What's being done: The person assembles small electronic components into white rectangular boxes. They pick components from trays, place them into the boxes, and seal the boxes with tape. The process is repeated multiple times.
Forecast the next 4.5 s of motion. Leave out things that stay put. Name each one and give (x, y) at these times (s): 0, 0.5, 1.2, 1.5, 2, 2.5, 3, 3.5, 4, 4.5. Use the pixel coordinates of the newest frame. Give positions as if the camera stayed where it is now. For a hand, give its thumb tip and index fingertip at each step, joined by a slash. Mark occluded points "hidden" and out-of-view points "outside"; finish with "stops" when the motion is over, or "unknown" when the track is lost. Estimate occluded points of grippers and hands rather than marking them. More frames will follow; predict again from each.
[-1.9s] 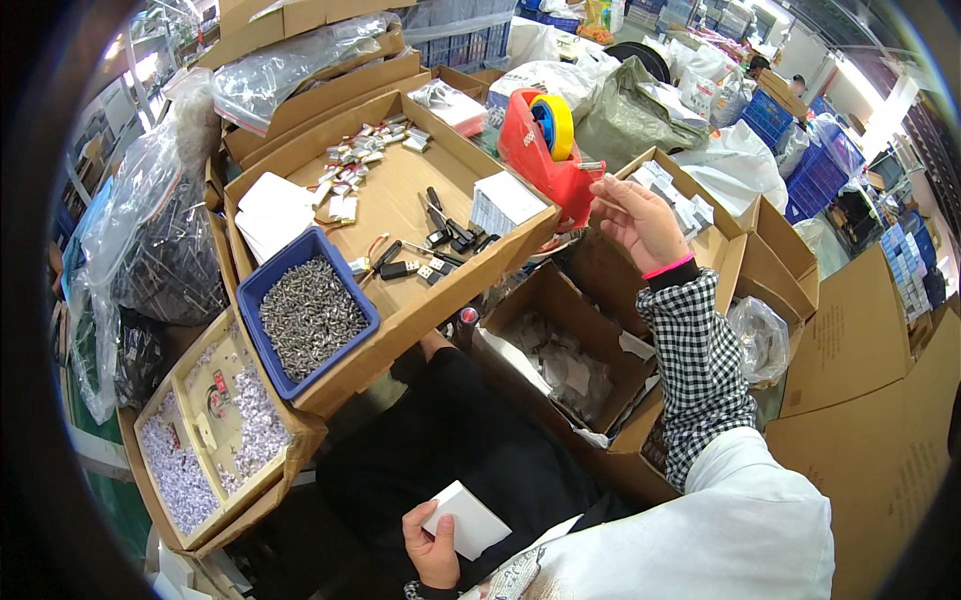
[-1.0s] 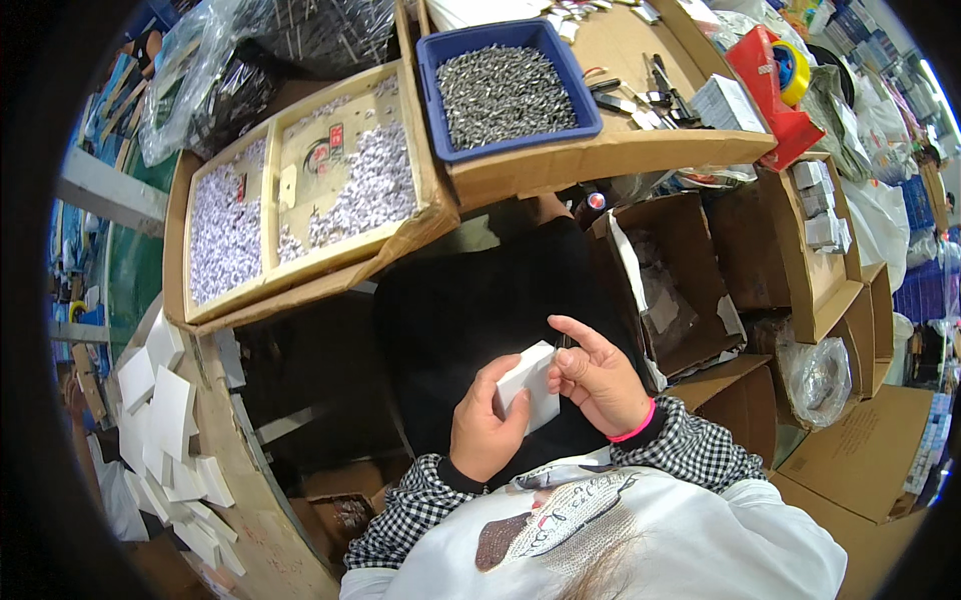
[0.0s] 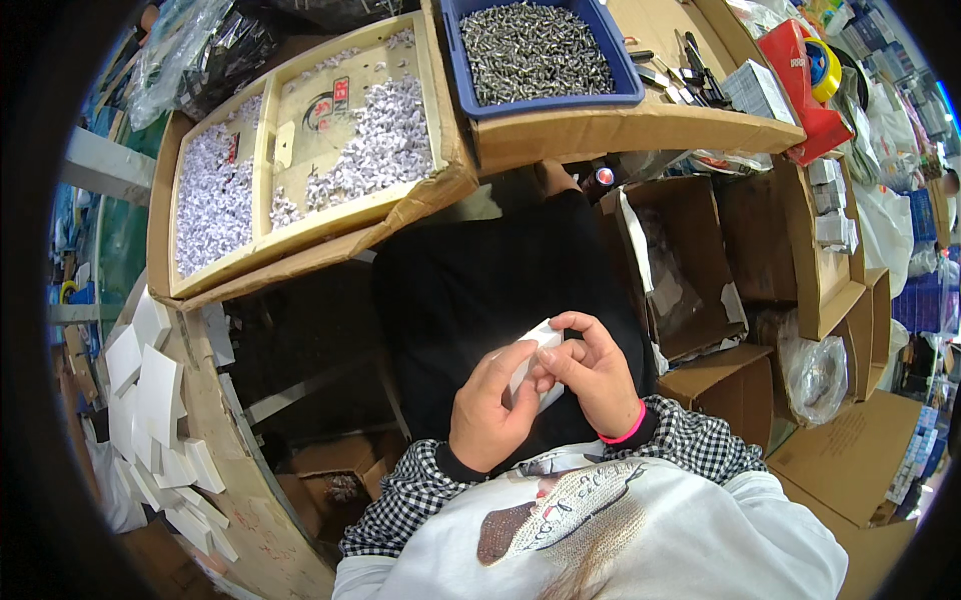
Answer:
small white cardboard box: (536, 364) (521, 367) (110, 418) hidden hidden hidden hidden hidden hidden hidden
white folding cardboard box: outside outside outside outside outside outside (499, 11) (486, 321) (548, 327) (538, 303)
left hand: (531, 381)/(529, 341) (523, 369)/(507, 341) (131, 439)/(114, 424) (141, 412)/(136, 402) (443, 356)/(445, 309) (488, 330)/(500, 295) (417, 365)/(405, 180) (509, 459)/(510, 225) (561, 420)/(551, 280) (566, 383)/(532, 263)
right hand: (547, 353)/(547, 323) (533, 390)/(528, 345) (519, 371)/(506, 360) (526, 355)/(505, 337) outside outside (647, 37)/(621, 64) (591, 308)/(588, 256) (585, 373)/(570, 325) (591, 352)/(577, 326)

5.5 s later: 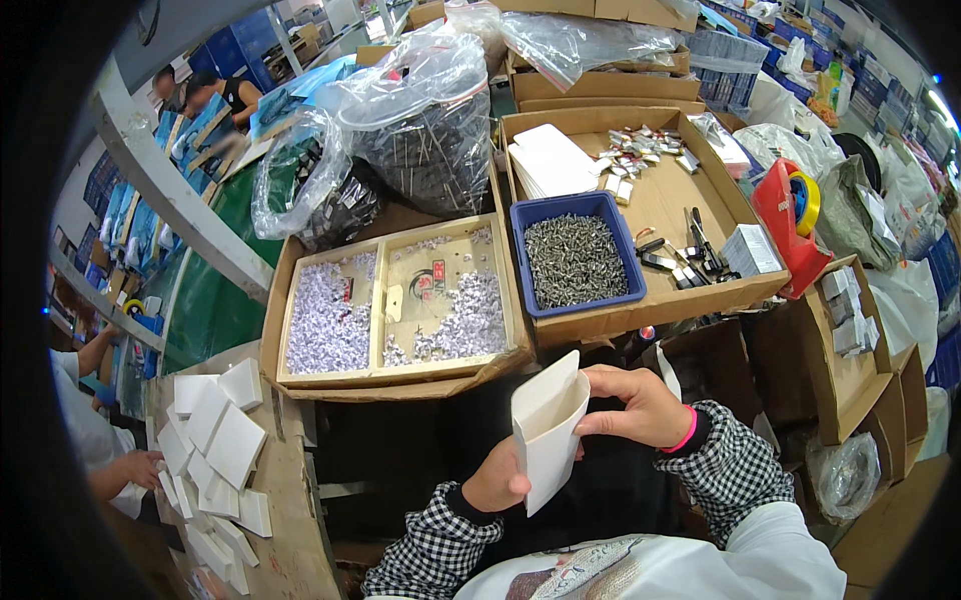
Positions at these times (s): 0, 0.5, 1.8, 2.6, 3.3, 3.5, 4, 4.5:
white folding cardboard box: (548, 432) (567, 427) (579, 481) (582, 500) (571, 453) (576, 458) (592, 478) (587, 506)
left hand: (520, 482)/(574, 417) (533, 434)/(531, 403) (558, 463)/(564, 453) (569, 474)/(578, 468) (591, 476)/(549, 417) (583, 477)/(551, 423) (615, 487)/(564, 426) (592, 498)/(573, 464)
right hand: (577, 431)/(558, 381) (588, 419)/(578, 383) (606, 462)/(608, 452) (615, 475)/(607, 466) (585, 444)/(580, 422) (590, 442)/(584, 423) (594, 463)/(585, 439) (603, 488)/(603, 460)

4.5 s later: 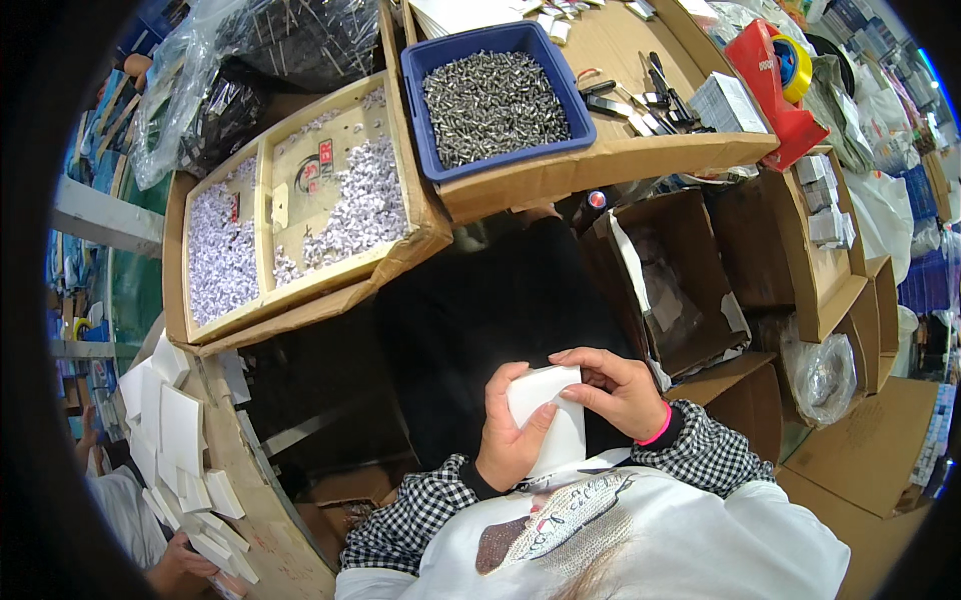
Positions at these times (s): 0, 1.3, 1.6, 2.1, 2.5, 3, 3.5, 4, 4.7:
white folding cardboard box: (548, 418) (549, 421) (530, 405) (535, 414) (531, 415) (529, 407) (506, 390) (517, 384) (513, 383)
piece of clear tape: hidden hidden hidden (799, 113) (820, 112) (802, 135) (602, 270) (527, 363) hidden
left hand: (554, 408)/(525, 368) (542, 403)/(535, 376) (515, 379)/(503, 359) (527, 391)/(514, 360) (522, 395)/(507, 362) (517, 391)/(496, 352) (498, 372)/(473, 340) (520, 396)/(501, 359) (516, 399)/(494, 352)
right hand: (564, 395)/(560, 359) (571, 396)/(562, 380) (698, 240)/(697, 225) (819, 115)/(799, 111) (832, 114)/(818, 119) (808, 146)/(791, 141) (615, 275)/(599, 271) (541, 367)/(536, 333) (531, 370)/(534, 342)

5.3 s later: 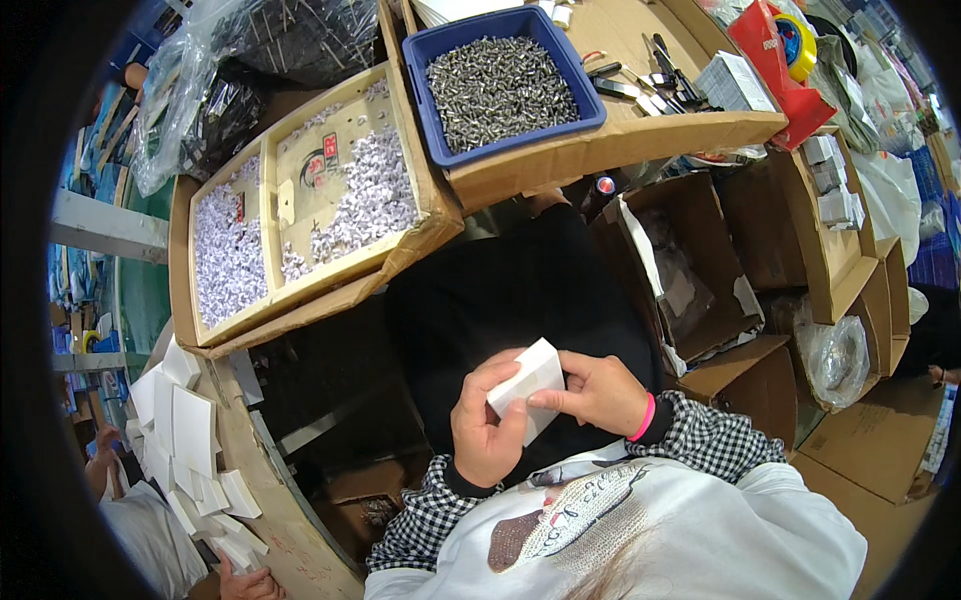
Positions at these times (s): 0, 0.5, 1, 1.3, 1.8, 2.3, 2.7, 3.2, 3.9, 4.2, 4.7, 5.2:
white folding cardboard box: (529, 388) (576, 390) (580, 369) (574, 357) (568, 353) (550, 353) (550, 350) (544, 339) (537, 349) (542, 345) (536, 338) (528, 341)
folded paper leaflet: hidden hidden (736, 85) (736, 88) (689, 67) (616, 107) (639, 19) (558, 37) (606, 19) (565, 58) (595, 44) (611, 80)
left hand: (526, 398)/(514, 365) (560, 416)/(544, 334) (582, 426)/(561, 331) (579, 415)/(556, 325) (577, 410)/(555, 322) (561, 409)/(536, 324) (553, 401)/(540, 322) (547, 387)/(534, 315) (541, 397)/(528, 326) (545, 394)/(533, 321) (539, 388)/(526, 318) (531, 395)/(519, 317)
right hand: (530, 400)/(532, 358) (551, 369)/(543, 348) (736, 71)/(719, 54) (742, 75)/(731, 57) (701, 53)/(683, 22) (616, 103)/(602, 75) (632, 10)/outside (552, 31)/(552, 14) (597, 19)/(585, 7) (560, 54)/(543, 45) (578, 45)/(573, 35) (598, 85)/(598, 64)

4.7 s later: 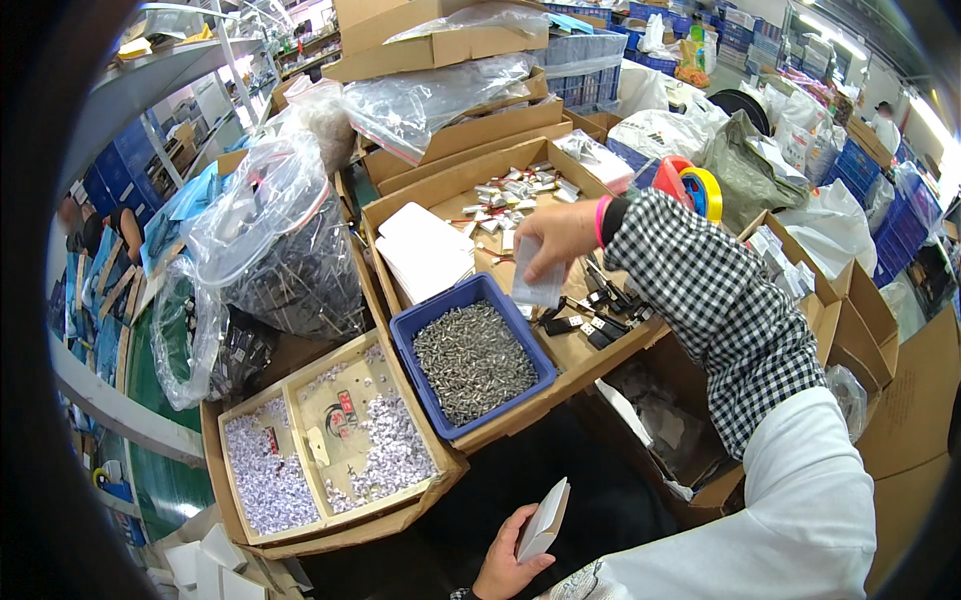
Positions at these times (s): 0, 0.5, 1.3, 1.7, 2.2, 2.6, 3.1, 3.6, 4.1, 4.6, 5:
white folding cardboard box: (544, 520) (537, 525) (527, 524) (525, 528) (524, 531) (522, 530) (519, 528) (542, 511) (546, 498) (544, 489) (514, 537)
folded paper leaflet: (538, 273) (557, 298) (524, 503) (518, 521) hidden hidden hidden hidden hidden hidden hidden
small silver battery: hidden hidden (533, 453) (587, 401) (649, 331) hidden hidden hidden hidden hidden hidden
black USB charging cable: (557, 322) (557, 322) (557, 322) (557, 322) (557, 322) (557, 322) (562, 327) hidden hidden hidden (452, 560)
left hand: (556, 555)/(532, 507) (549, 563)/(526, 508) (489, 553)/(544, 500) (494, 553)/(540, 502) (486, 562)/(543, 502) unknown
right hand: (524, 282)/(519, 265) (547, 310)/(544, 283) (539, 504)/(523, 488) (541, 523)/(526, 510) (605, 335)/(604, 322) (593, 292)/(595, 289) (592, 297)/(597, 287) (587, 307)/(590, 297) (593, 279)/(590, 272) unknown

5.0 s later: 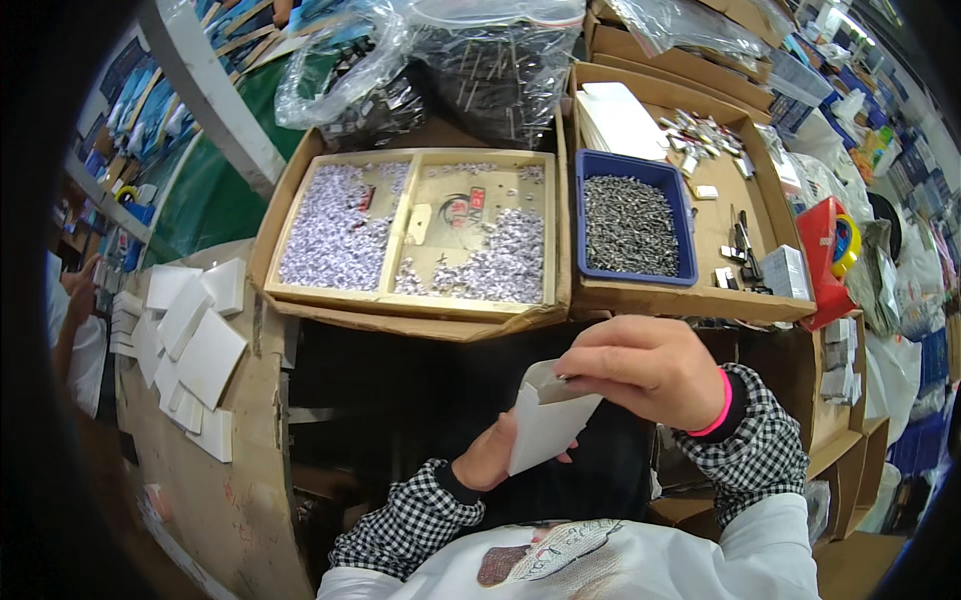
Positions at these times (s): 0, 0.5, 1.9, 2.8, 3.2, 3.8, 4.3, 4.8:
white folding cardboard box: (550, 417) (557, 414) (532, 393) (536, 417) (517, 423) (502, 403) (506, 402) (490, 402)
left hand: (504, 405)/(570, 401) (507, 416)/(569, 394) (479, 409)/(540, 369) (496, 467)/(531, 381) (486, 475)/(520, 384) (458, 448)/(502, 374) (457, 441)/(504, 375) (446, 443)/(487, 376)
right hand: (584, 387)/(566, 364) (584, 369)/(593, 317) (641, 219)/(642, 217) (605, 415)/(597, 394) (546, 425)/(529, 401) (503, 222)/(501, 213) (458, 203)/(451, 198) (403, 216)/(406, 216)

